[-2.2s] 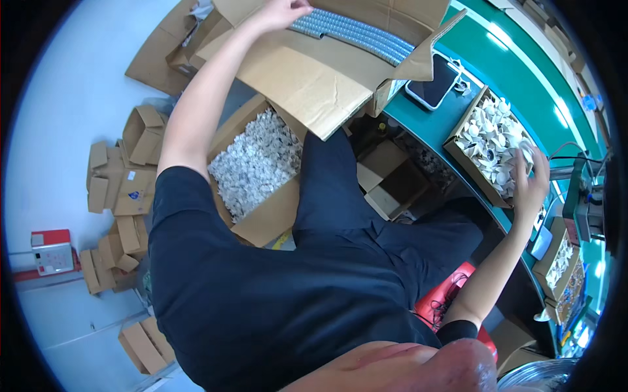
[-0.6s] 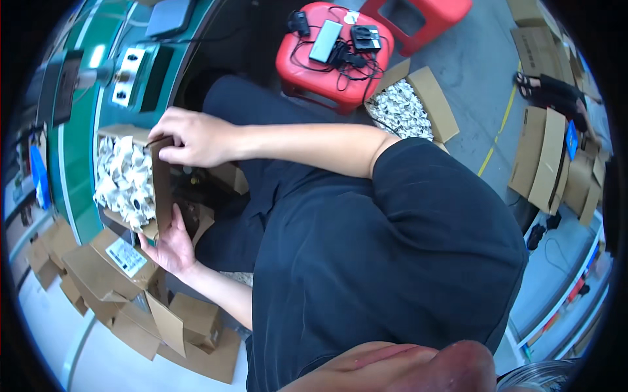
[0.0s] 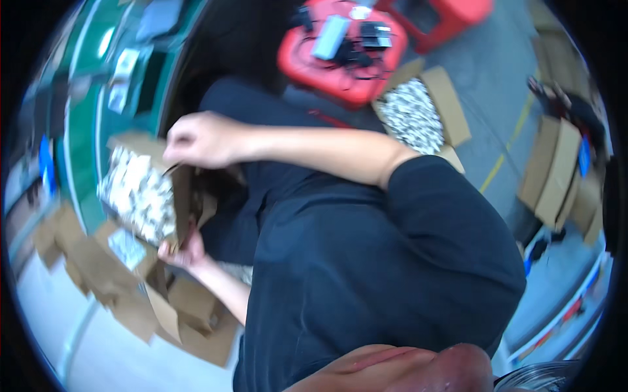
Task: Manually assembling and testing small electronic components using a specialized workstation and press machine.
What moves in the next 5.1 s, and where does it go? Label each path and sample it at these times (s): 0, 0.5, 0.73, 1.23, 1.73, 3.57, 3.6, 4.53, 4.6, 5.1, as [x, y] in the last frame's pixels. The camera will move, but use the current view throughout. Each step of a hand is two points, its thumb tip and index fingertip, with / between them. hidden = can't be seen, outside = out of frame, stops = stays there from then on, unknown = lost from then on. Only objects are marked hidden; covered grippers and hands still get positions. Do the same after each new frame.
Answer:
shallow cardboard tray: [147, 191] [216, 196] [210, 184] [227, 174] [244, 187] [240, 173] [240, 172] [247, 131] [244, 128] [231, 134]
pile of white plastic impellers: [137, 194] [216, 196] [210, 183] [229, 175] [247, 187] [255, 150] [255, 149] [260, 157] stops
left hand: [165, 246]/[158, 215] [223, 250]/[211, 219] [214, 234]/[210, 207] [217, 217]/[220, 196] [245, 220]/[244, 203] [259, 159]/[241, 167] [259, 159]/[242, 167] [264, 147]/[242, 140] [262, 145]/[240, 139] [222, 203]/[217, 199]
right hand: [170, 157]/[177, 152] [230, 58]/[233, 68] [230, 72]/[234, 79] [230, 121]/[236, 113] [224, 139]/[227, 131] [269, 117]/[276, 120] [271, 116]/[278, 120] [276, 96]/[277, 100] [273, 93]/[274, 98] [205, 111]/[217, 109]

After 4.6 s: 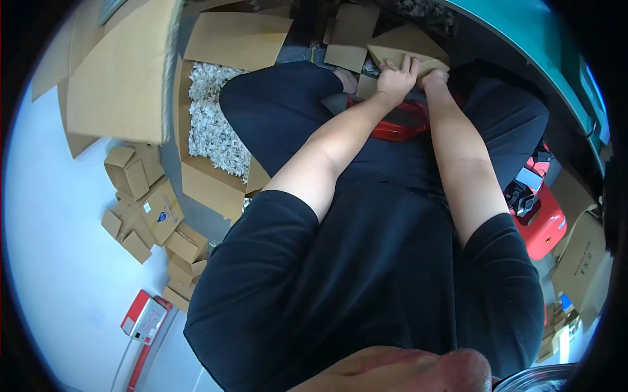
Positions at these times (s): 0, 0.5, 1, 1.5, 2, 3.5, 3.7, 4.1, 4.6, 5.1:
shallow cardboard tray: [407, 50] [417, 46] [458, 49] [515, 89] [498, 96] hidden hidden hidden hidden hidden
left hand: [401, 81]/[410, 59] [367, 79]/[358, 62] [306, 49]/[315, 48] [333, 30]/[338, 30] [360, 65]/[360, 65] [377, 49]/[367, 39] [338, 68]/[340, 62] [311, 220]/[311, 214] [337, 247]/[337, 238] [317, 227]/[319, 224]
right hand: [442, 74]/[432, 69] [453, 29]/[442, 32] [499, 33]/[479, 29] [511, 58]/[495, 65] [475, 49]/[460, 58] [475, 3]/outside [534, 61]/[563, 58] [507, 122]/[507, 121] [450, 90]/[451, 84] [444, 88]/[446, 81]

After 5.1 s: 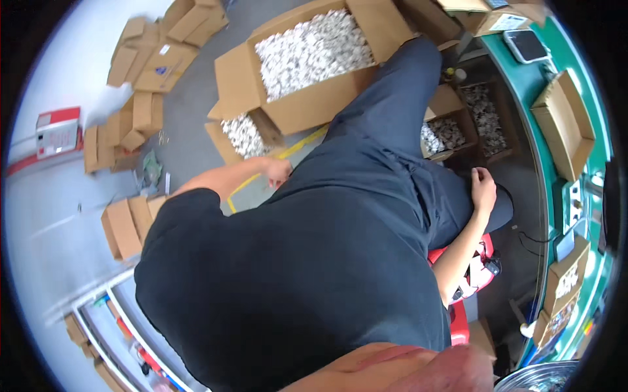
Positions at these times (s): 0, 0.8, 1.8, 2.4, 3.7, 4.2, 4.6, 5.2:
left hand: [287, 183]/[289, 184] [332, 69]/[326, 64] outside outside outside outside unknown
right hand: [477, 169]/[479, 169] [540, 262]/[540, 260] [535, 240]/[532, 243] [494, 195]/[494, 198] [495, 181]/[494, 187] [496, 181]/[495, 186] [496, 180]/[496, 185] [523, 157]/[531, 143]

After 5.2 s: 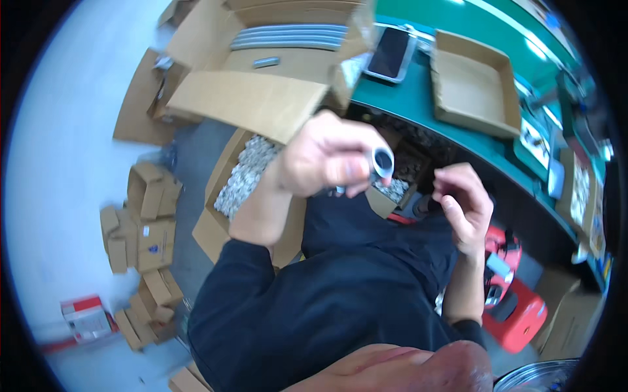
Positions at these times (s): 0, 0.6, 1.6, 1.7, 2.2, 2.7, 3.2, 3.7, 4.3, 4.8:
longer stack of metal rings: [361, 172] [407, 228] [390, 212] [393, 213] [390, 213] [392, 214] [394, 215] [392, 214] [402, 209] [411, 211]
metal ring: hidden [507, 180] [535, 138] [535, 138] [535, 138] [535, 138] hidden hidden hidden hidden
white plastic impeller: hidden hidden hidden hidden [568, 159] [540, 139] [537, 139] [537, 139] [461, 84] [448, 107]
left hand: [359, 165]/[380, 170] [431, 209]/[429, 229] [400, 197]/[402, 211] [403, 197]/[405, 212] [402, 198]/[404, 211] [402, 199]/[404, 212] [406, 199]/[406, 212] [401, 197]/[404, 211] [409, 191]/[414, 209] [423, 195]/[425, 216]
right hand: [438, 198]/[436, 177] [505, 191]/[511, 176] [572, 203]/[576, 200] [574, 207]/[578, 204] [569, 167]/[573, 161] [541, 143]/[545, 136] [553, 149]/[555, 141] [551, 145]/[551, 136] [478, 140]/[485, 121] [494, 174]/[502, 163]

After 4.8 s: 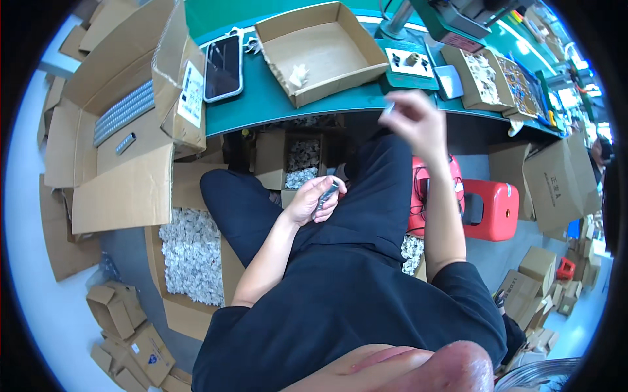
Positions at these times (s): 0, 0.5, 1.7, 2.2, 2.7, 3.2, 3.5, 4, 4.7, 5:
longer stack of metal rings: [326, 198] [324, 211] hidden [324, 206] [325, 205] [320, 195] [322, 196] [321, 194] [330, 197] [320, 203]
metal ring: [389, 109] [420, 53] [415, 61] [415, 61] hidden hidden hidden hidden hidden hidden
white plastic impeller: hidden hidden [423, 55] [422, 57] [420, 58] [420, 58] [424, 61] [311, 59] stops
metal ring: hidden hidden hidden hidden hidden hidden hidden hidden [400, 94] [414, 58]
left hand: [329, 178]/[343, 194] [333, 193]/[339, 205] unknown
right hand: [388, 118]/[391, 103] [409, 56]/[417, 54] [429, 62]/[435, 52] [426, 63]/[425, 52] [438, 62]/[441, 50] [435, 58]/[431, 52] [423, 62]/[430, 52] [353, 90]/[352, 65] [398, 108]/[400, 101] [422, 59]/[426, 55]

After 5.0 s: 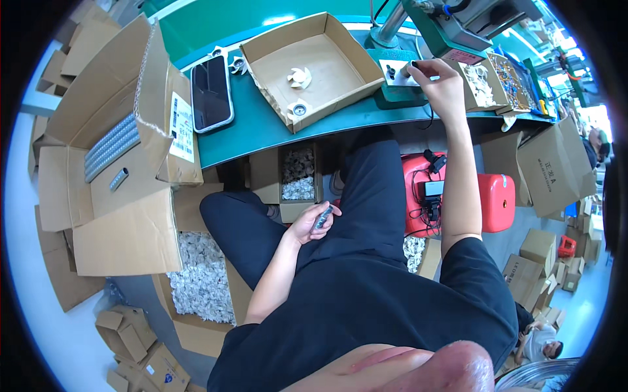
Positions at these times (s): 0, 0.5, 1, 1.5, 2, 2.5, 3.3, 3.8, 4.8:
longer stack of metal rings: [322, 220] [322, 204] [325, 204] [324, 203] [323, 202] [313, 196] [336, 203] [329, 208] [333, 202]
white plastic impeller: hidden hidden [428, 58] [412, 65] [411, 63] [394, 76] [307, 89] stops
metal ring: hidden hidden hidden hidden hidden hidden [378, 125] [404, 67] hidden
left hand: [327, 200]/[340, 214] [327, 188]/[337, 198] [330, 187]/[339, 198] [328, 187]/[337, 196] [328, 186]/[336, 195] [311, 181]/[325, 186] [336, 185]/[351, 199] [331, 191]/[345, 202] [338, 188]/[346, 196]
right hand: [414, 67]/[418, 62] [476, 76]/[480, 74] [433, 69]/[436, 59] [415, 71]/[411, 60] [426, 63]/[422, 58] [389, 78]/[399, 60] [380, 133]/[379, 124] [402, 66]/[407, 57] [323, 92]/[326, 82]

